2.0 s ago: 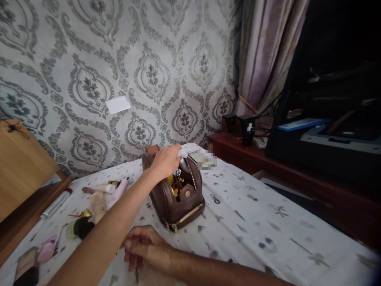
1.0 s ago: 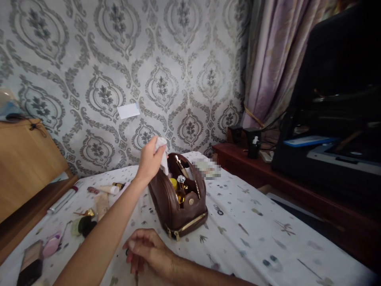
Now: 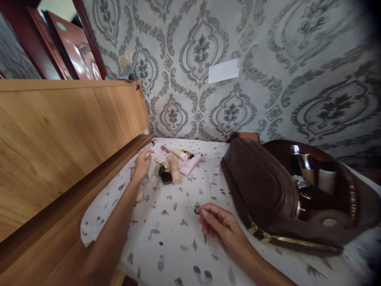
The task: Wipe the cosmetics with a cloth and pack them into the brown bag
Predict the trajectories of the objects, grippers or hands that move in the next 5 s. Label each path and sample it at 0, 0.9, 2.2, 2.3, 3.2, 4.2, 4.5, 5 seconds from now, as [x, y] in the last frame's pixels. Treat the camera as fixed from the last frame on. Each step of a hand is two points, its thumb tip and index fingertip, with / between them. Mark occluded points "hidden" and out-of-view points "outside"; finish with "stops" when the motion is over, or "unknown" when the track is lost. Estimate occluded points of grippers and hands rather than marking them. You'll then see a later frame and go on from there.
white cloth: [149, 163] [155, 168] [197, 221] [191, 223] [248, 168] [346, 163] [358, 171] [279, 186]
small faceted gold cosmetic bottle: [163, 164] [164, 159] [205, 214] [204, 211] [275, 157] hidden hidden hidden
left hand: [150, 156]/[154, 153] [163, 161]/[160, 161] [204, 196]/[213, 197] [203, 194]/[210, 194] [292, 154]/[291, 153] [356, 179]/[336, 170] [357, 181]/[338, 174] [339, 177]/[333, 171]
right hand: [200, 208]/[197, 215] [199, 215]/[198, 219] [201, 219]/[205, 218] [202, 218]/[208, 216] [209, 221]/[206, 224] [206, 223]/[204, 225] stops

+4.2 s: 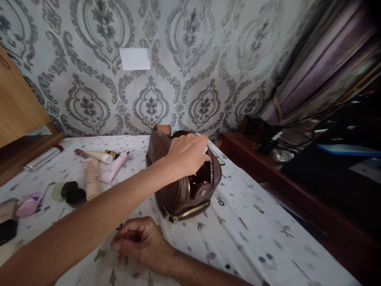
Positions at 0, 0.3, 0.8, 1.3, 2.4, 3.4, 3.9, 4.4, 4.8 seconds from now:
white cloth: [204, 145] [209, 149] [177, 171] hidden [75, 202] [28, 201] [50, 173] [67, 151] [101, 232]
pink lip gloss tube: [81, 153] [81, 153] [81, 153] [81, 153] [81, 153] [81, 153] [80, 150] [78, 147] [121, 196]
right hand: [107, 256]/[115, 248] [106, 256]/[115, 247] [103, 260]/[113, 250] [103, 261]/[114, 251] [101, 248]/[111, 249] [100, 248]/[111, 252] [111, 244]/[116, 251] [111, 236]/[118, 243] [117, 227]/[117, 210]

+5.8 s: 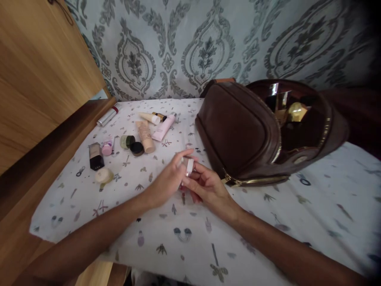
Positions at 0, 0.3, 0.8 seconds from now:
white cloth: [180, 163] [175, 172] [179, 164]
pink lip gloss tube: [189, 168] [194, 167] [197, 166]
left hand: [183, 154]/[192, 148] [171, 148]/[184, 144] [186, 161]/[186, 159]
right hand: [182, 176]/[180, 173] [185, 174]/[186, 170] [194, 168]/[194, 164]

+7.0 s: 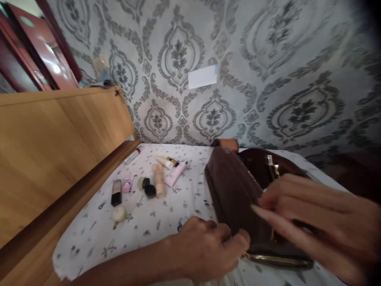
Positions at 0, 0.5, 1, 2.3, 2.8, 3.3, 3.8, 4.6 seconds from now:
white cloth: hidden hidden [110, 191] [149, 205] [163, 220] [169, 227] [175, 235] [177, 217]
black and gold cosmetic tube: [173, 161] [173, 161] [173, 161] [169, 191] [178, 227] [183, 227] [189, 227] [185, 223]
left hand: [236, 253]/[244, 232] [133, 197]/[135, 194] [115, 190]/[111, 194] [159, 185]/[161, 182] [168, 213]/[172, 211] [180, 219]/[183, 216] [179, 216]/[184, 211] [182, 224]/[186, 208]

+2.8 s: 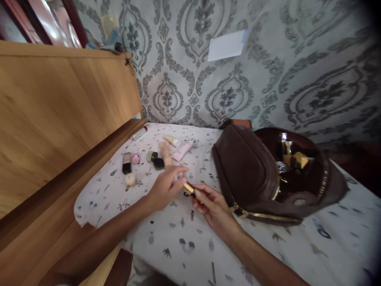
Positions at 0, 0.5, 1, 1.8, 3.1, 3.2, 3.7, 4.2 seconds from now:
white cloth: [177, 181] [183, 188] [188, 194] [189, 181] [182, 174] [194, 190] [191, 188] [189, 184]
black and gold cosmetic tube: [189, 189] [194, 189] [200, 189] [195, 187] [191, 193] [196, 201] [193, 196] [196, 181]
left hand: [183, 176]/[185, 176] [194, 181]/[194, 180] [193, 179]/[195, 177] [194, 185]/[197, 175] [183, 173]/[189, 167] [191, 184]/[200, 183] [190, 183]/[198, 182] [188, 180]/[189, 171]
right hand: [195, 191]/[193, 187] [195, 192]/[194, 190] [196, 191]/[197, 195] [199, 189]/[196, 187] [188, 198]/[189, 191] [187, 201]/[192, 203] [195, 191]/[193, 194] [199, 190]/[198, 190]

